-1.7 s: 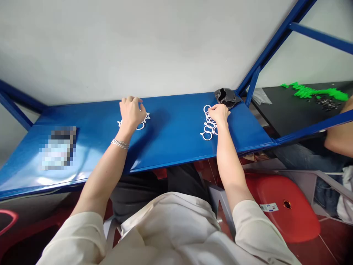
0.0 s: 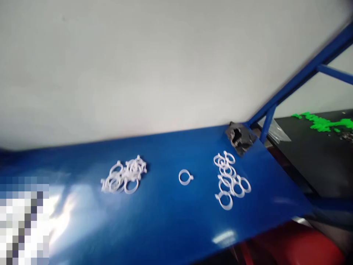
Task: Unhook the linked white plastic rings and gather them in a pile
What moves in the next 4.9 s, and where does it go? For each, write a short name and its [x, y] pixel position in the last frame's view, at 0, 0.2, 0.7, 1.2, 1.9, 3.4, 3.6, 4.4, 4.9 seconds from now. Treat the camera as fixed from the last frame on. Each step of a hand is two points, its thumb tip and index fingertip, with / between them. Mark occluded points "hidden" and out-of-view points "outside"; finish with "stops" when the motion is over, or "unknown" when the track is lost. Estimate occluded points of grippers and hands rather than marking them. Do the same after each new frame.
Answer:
white plastic ring: [185, 177] [185, 177] [185, 177] [185, 177] [185, 167] hidden hidden hidden hidden

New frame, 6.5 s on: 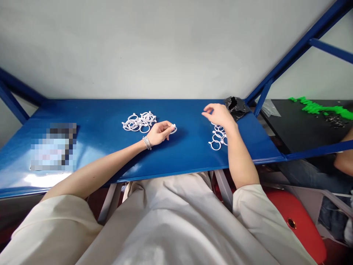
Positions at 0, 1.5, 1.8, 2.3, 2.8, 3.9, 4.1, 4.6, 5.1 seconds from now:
white plastic ring: [173, 130] [168, 138] [169, 127] [168, 122] [156, 119] [178, 126] [182, 128] [167, 125] [165, 128]
white plastic ring: hidden [174, 130] [177, 127] [210, 115] [207, 125] [196, 119] [197, 118] [178, 117] [176, 126]
loose pile of white rings: [218, 137] [218, 137] [218, 137] [218, 137] [218, 137] [199, 131] stops
left hand: [178, 127]/[172, 130] [175, 135]/[165, 139] [175, 131]/[172, 133] [170, 126]/[172, 119] [161, 124]/[159, 120] [194, 137]/[189, 126] [187, 133]/[184, 125] [171, 123]/[166, 124] [169, 127]/[167, 131]
right hand: [202, 115]/[203, 113] [166, 130]/[178, 134] [174, 122]/[178, 129] [214, 115]/[210, 120] [207, 129]/[209, 121] [195, 122]/[195, 123] [195, 118]/[196, 120] [175, 115]/[182, 121] [175, 116]/[179, 126]

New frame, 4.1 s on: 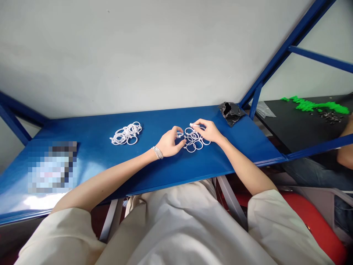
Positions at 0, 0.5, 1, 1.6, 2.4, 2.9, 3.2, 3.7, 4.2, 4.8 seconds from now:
white plastic ring: [180, 136] [165, 135] [163, 138] [166, 137] [165, 135] [162, 136] [164, 138] [165, 137] [168, 141] [171, 142]
white plastic ring: [194, 126] [174, 127] [173, 135] [167, 135] [173, 137] [168, 143] [166, 141] [170, 141] [173, 146] [172, 140]
left hand: [185, 141]/[182, 134] [169, 133]/[164, 134] [167, 137]/[166, 141] [170, 138]/[168, 141] [165, 136]/[162, 137] [165, 138]/[163, 137] [165, 138]/[165, 136] [165, 139]/[165, 137] [167, 143]/[167, 142] [169, 146]/[164, 146]
right hand: [191, 126]/[193, 128] [171, 126]/[178, 130] [171, 127]/[176, 135] [167, 131]/[173, 138] [169, 134]/[171, 136] [164, 139]/[167, 142] [164, 143]/[168, 140] [164, 145]/[165, 138] [168, 145]/[169, 145] [168, 147]/[170, 148]

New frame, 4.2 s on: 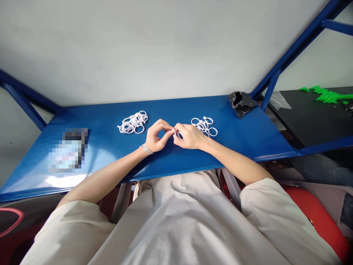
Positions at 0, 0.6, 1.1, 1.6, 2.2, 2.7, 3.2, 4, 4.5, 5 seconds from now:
white plastic ring: [175, 130] [178, 132] [179, 133] [177, 129] [174, 130] hidden hidden [180, 132] [173, 126] [165, 121]
white plastic ring: [179, 135] [179, 130] [179, 124] [184, 118] [180, 132] [176, 133] [177, 130] [179, 125] [181, 120] [171, 128]
left hand: [174, 132]/[174, 131] [176, 135]/[170, 136] [182, 140]/[177, 132] [180, 135]/[176, 134] [176, 132]/[176, 131] [170, 130]/[172, 138] [171, 129]/[172, 139] [182, 144]/[180, 132] [171, 128]/[168, 128] [167, 120]/[165, 121]
right hand: [175, 135]/[176, 134] [174, 136]/[176, 138] [174, 124]/[178, 126] [179, 117]/[183, 121] [173, 135]/[169, 127] [175, 134]/[177, 135] [177, 133]/[181, 137] [176, 123]/[173, 127] [182, 114]/[180, 116] [173, 130]/[171, 122]

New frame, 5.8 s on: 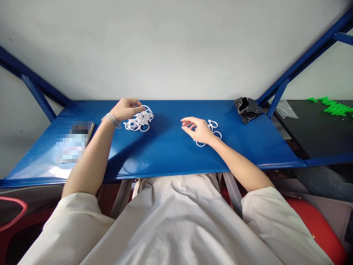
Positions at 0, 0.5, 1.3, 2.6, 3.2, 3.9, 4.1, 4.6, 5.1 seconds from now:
white plastic ring: hidden hidden [215, 117] [188, 126] [178, 129] [175, 133] [174, 134] [172, 136] [177, 128]
white plastic ring: hidden hidden hidden [196, 122] [187, 131] [183, 144] [183, 142] [184, 137] [185, 133]
left hand: [146, 110]/[142, 111] [139, 115]/[138, 108] [173, 128]/[174, 126] [189, 124]/[185, 129] [179, 128]/[176, 133] [185, 139]/[167, 145] [187, 145]/[168, 149] [178, 131]/[167, 142] [184, 135]/[183, 132]
right hand: [182, 127]/[180, 122] [197, 118]/[197, 112] [210, 123]/[210, 115] [188, 125]/[189, 121] [176, 138]/[182, 138] [176, 154]/[188, 150] [180, 161]/[191, 153] [177, 134]/[178, 130] [181, 125]/[184, 131]

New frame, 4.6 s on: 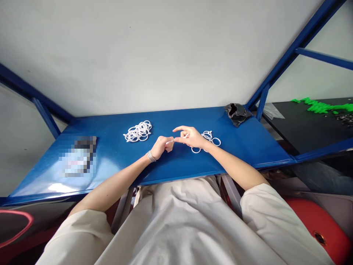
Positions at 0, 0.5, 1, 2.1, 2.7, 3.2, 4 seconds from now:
white plastic ring: [169, 142] [173, 134] [172, 139] [166, 132] [175, 139] [174, 139] [173, 143]
white plastic ring: [180, 142] [180, 138] [175, 137] [178, 130] [176, 135] [176, 134] [177, 137]
left hand: [174, 137]/[164, 148] [180, 140]/[179, 138] [178, 142]/[175, 141] [176, 134]/[176, 132] [183, 145]/[182, 144] [179, 138]/[178, 144] [176, 135]/[175, 134]
right hand: [173, 140]/[174, 136] [176, 131]/[180, 137] [174, 138]/[179, 143] [178, 130]/[181, 135] [175, 136]/[180, 141] [175, 136]/[181, 140] [176, 132]/[177, 135]

